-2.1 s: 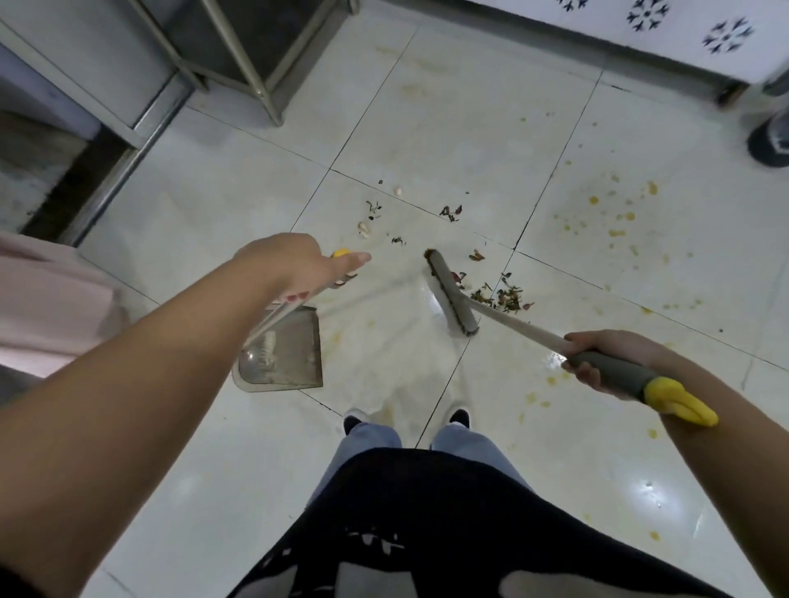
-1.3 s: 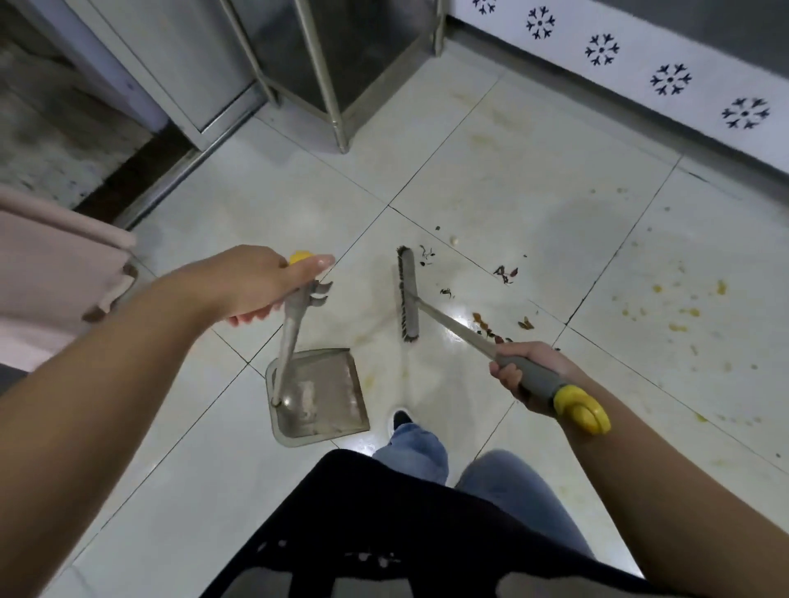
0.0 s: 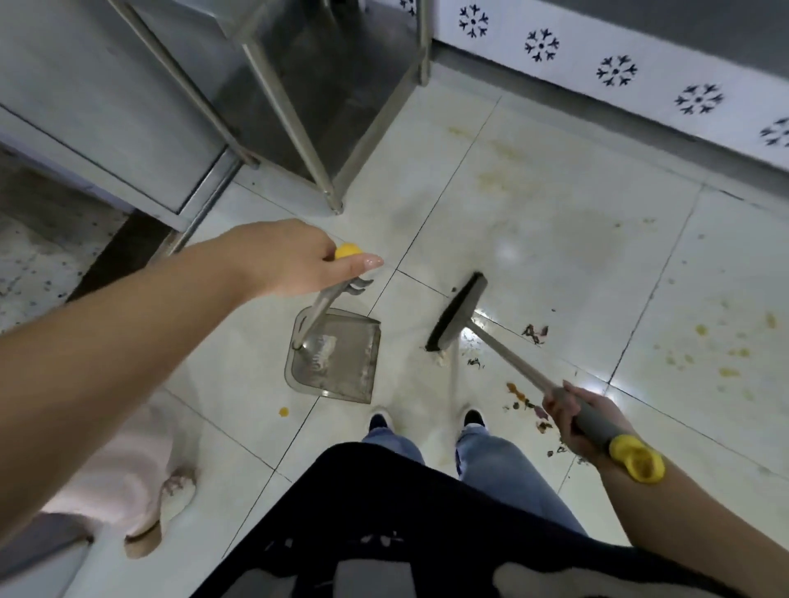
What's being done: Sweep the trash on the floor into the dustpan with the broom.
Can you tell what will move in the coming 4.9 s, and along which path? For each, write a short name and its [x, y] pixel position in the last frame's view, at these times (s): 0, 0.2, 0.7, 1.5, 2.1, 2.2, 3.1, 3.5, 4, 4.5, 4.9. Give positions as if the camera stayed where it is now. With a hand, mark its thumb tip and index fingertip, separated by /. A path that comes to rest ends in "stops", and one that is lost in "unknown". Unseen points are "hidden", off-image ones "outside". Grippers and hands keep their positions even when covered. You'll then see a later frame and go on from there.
gray broom with yellow handle tip: [528, 371] [539, 414] [445, 403] [633, 526] [599, 407] [603, 424] [603, 407] [718, 371] outside outside outside
long-handled gray dustpan: [333, 349] [295, 348] [262, 369] [402, 446] [426, 378] [431, 359] [464, 314] [661, 240] outside outside outside
pile of dark food scraps: [542, 419] [542, 419] [542, 419] [591, 444] [574, 427] stops
left hand: [386, 260]/[310, 284] [378, 280]/[311, 289] [354, 300]/[285, 312] [542, 377]/[441, 372] [575, 310]/[475, 315] [588, 308]/[485, 308] [634, 199]/[518, 200] outside/[674, 135] outside outside outside
right hand: [555, 377]/[543, 394] [575, 433]/[560, 440] [470, 416]/[461, 428] [658, 552]/[652, 569] [627, 423]/[614, 421] [629, 451]/[614, 448] [617, 437]/[604, 441] [741, 406]/[723, 397] outside outside outside

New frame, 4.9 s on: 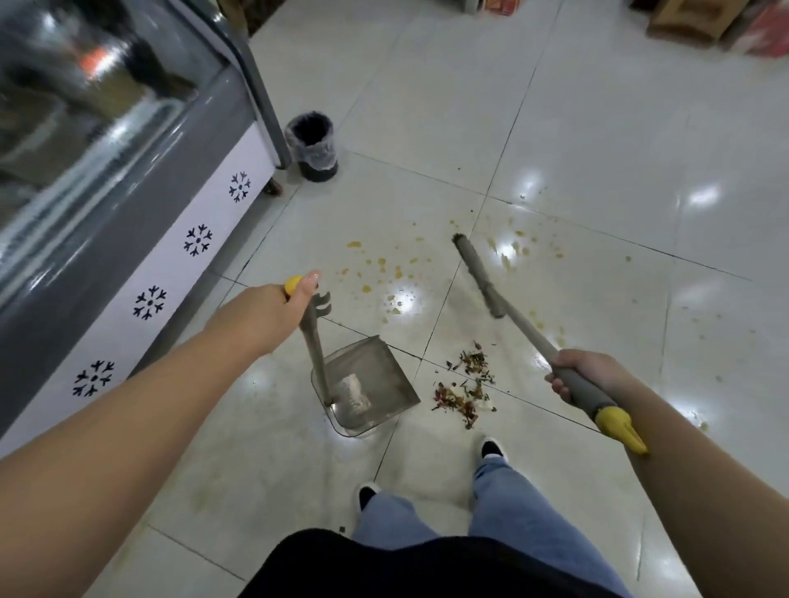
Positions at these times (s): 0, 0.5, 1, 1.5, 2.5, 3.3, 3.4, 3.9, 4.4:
gray broom with yellow handle tip: [536, 339] [591, 354] [667, 374] [660, 389] [766, 421] [627, 341] [617, 347] [758, 477] outside
long-handled gray dustpan: [360, 382] [496, 331] [575, 414] [716, 593] outside outside outside outside outside
pile of dark food scraps: [465, 386] [465, 386] [465, 386] [465, 386] [465, 386] [465, 386] [465, 386] [520, 454] [571, 516]
left hand: [322, 270]/[294, 325] [522, 238]/[466, 291] [613, 328]/[530, 381] outside outside outside outside outside outside
right hand: [546, 361]/[548, 368] [603, 385]/[609, 386] [686, 391]/[697, 393] [680, 397]/[680, 397] [784, 415]/outside [650, 348]/[632, 344] [635, 355]/[617, 350] [773, 484]/outside outside

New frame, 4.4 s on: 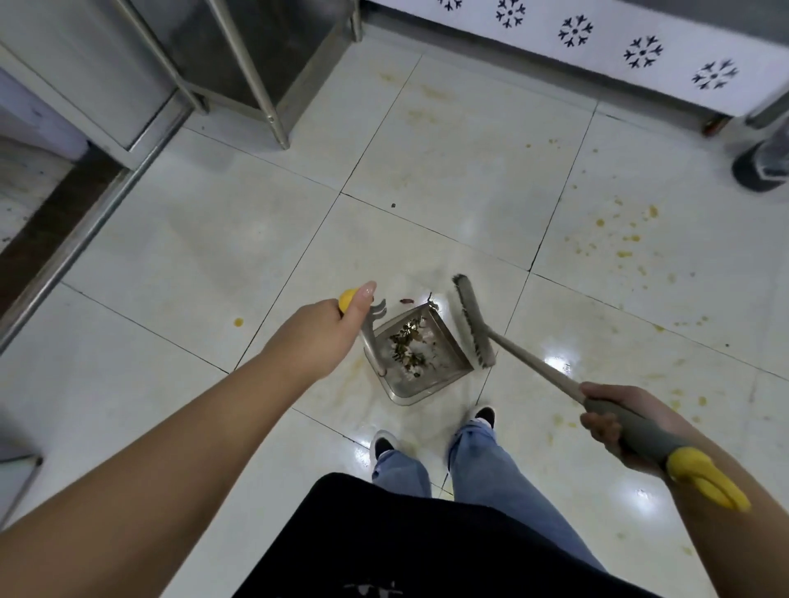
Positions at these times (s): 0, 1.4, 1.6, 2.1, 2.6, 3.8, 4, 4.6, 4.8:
gray broom with yellow handle tip: [555, 377] [502, 412] [532, 406] [516, 398] [518, 548] outside outside [521, 590] [535, 559]
long-handled gray dustpan: [413, 351] [403, 504] [401, 576] [449, 592] outside outside outside outside outside
pile of dark food scraps: [411, 345] [367, 409] [367, 431] [379, 461] [383, 482] [393, 563] [395, 564] [407, 556] [409, 554]
left hand: [374, 282]/[344, 341] [292, 434]/[315, 498] [277, 513]/[300, 571] [343, 547]/outside outside outside outside outside outside
right hand: [575, 390]/[582, 407] [516, 408]/[530, 416] [553, 403]/[565, 415] [534, 427]/[543, 430] [562, 571]/[567, 581] outside outside outside [560, 583]/[573, 585]

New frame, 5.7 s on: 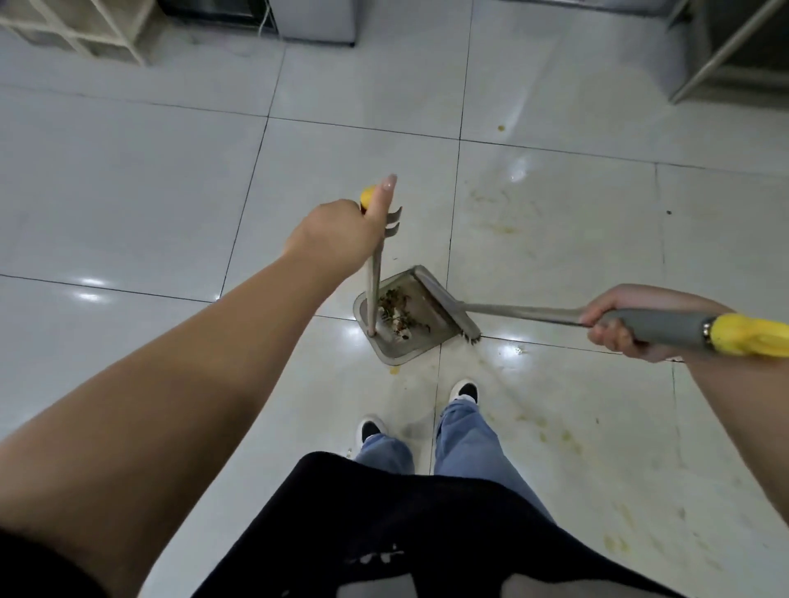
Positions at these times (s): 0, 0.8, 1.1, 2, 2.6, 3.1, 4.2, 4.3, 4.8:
gray broom with yellow handle tip: [555, 317] [467, 343] [485, 352] [560, 412] [569, 368] [565, 428] [542, 390] [526, 367] [434, 280]
long-handled gray dustpan: [403, 313] [367, 315] [364, 319] [391, 424] [473, 431] [464, 433] [343, 471] [321, 457] [313, 288]
pile of dark food scraps: [397, 312] [362, 313] [360, 319] [385, 422] [468, 430] [459, 435] [339, 473] [317, 461] [309, 289]
left hand: [391, 179]/[364, 244] [346, 221]/[342, 141] [361, 171]/[359, 171] [346, 269]/[319, 336] [420, 336]/[399, 359] [407, 358]/[387, 390] [220, 364]/[231, 425] [202, 342]/[214, 406] [209, 213]/[217, 279]
right hand: [578, 326]/[593, 326] [477, 380]/[481, 386] [506, 372]/[495, 362] [581, 439]/[593, 446] [571, 393]/[576, 398] [586, 447]/[573, 429] [567, 401]/[566, 392] [542, 380]/[548, 379] [445, 280]/[446, 277]

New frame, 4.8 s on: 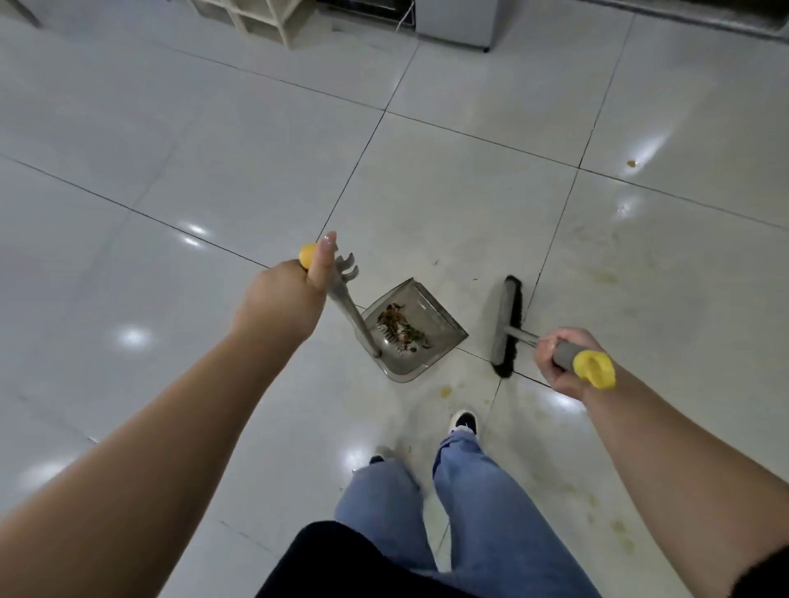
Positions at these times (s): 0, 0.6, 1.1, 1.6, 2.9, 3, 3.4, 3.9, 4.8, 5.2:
gray broom with yellow handle tip: [530, 339] [520, 262] [531, 286] [594, 322] [518, 371] [519, 383] [609, 339] [538, 377] outside outside
long-handled gray dustpan: [406, 328] [363, 280] [386, 268] [396, 270] [413, 313] [413, 318] [422, 330] [433, 357] outside outside
pile of dark food scraps: [402, 328] [358, 281] [384, 266] [393, 269] [407, 312] [408, 317] [417, 329] [427, 357] outside outside
left hand: [326, 230]/[313, 293] [303, 205]/[289, 258] [318, 230]/[304, 269] [332, 223]/[321, 271] [399, 213]/[361, 265] [397, 223]/[364, 243] [394, 240]/[387, 225] [389, 269]/[386, 289] [372, 571]/[325, 522] unknown
right hand: [542, 342]/[546, 340] [526, 293]/[532, 292] [560, 309]/[560, 305] [615, 346]/[612, 348] [519, 403]/[524, 411] [533, 408]/[536, 417] [625, 348]/[628, 348] [537, 423]/[538, 410] outside unknown

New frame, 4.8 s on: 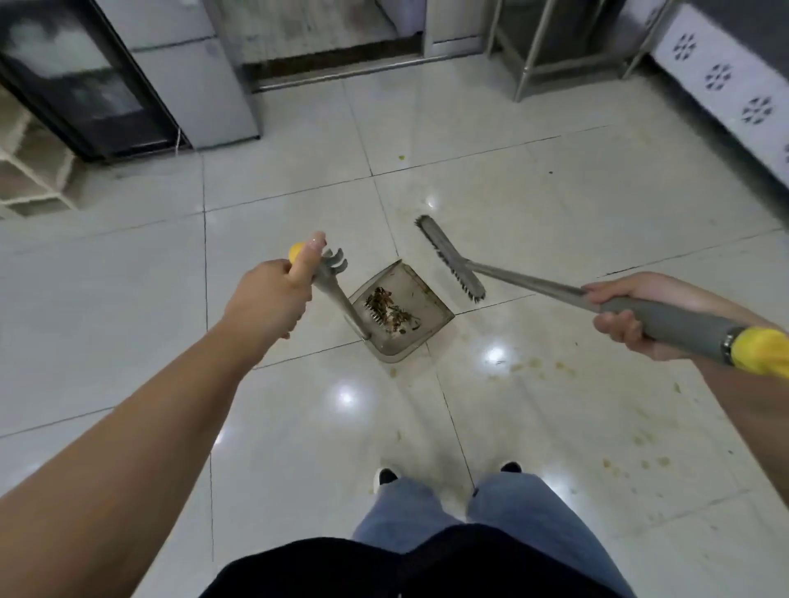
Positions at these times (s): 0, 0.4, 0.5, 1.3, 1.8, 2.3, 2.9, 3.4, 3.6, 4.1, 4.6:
gray broom with yellow handle tip: [561, 292] outside outside outside outside outside outside outside outside outside outside
long-handled gray dustpan: [396, 311] [751, 367] outside outside outside outside outside outside outside outside outside
pile of dark food scraps: [391, 311] [747, 366] outside outside outside outside outside outside outside outside outside
left hand: [325, 235]/[309, 297] [748, 281]/[631, 328] outside/[743, 375] outside outside outside outside outside outside outside outside
right hand: [582, 301]/[576, 291] outside outside outside unknown

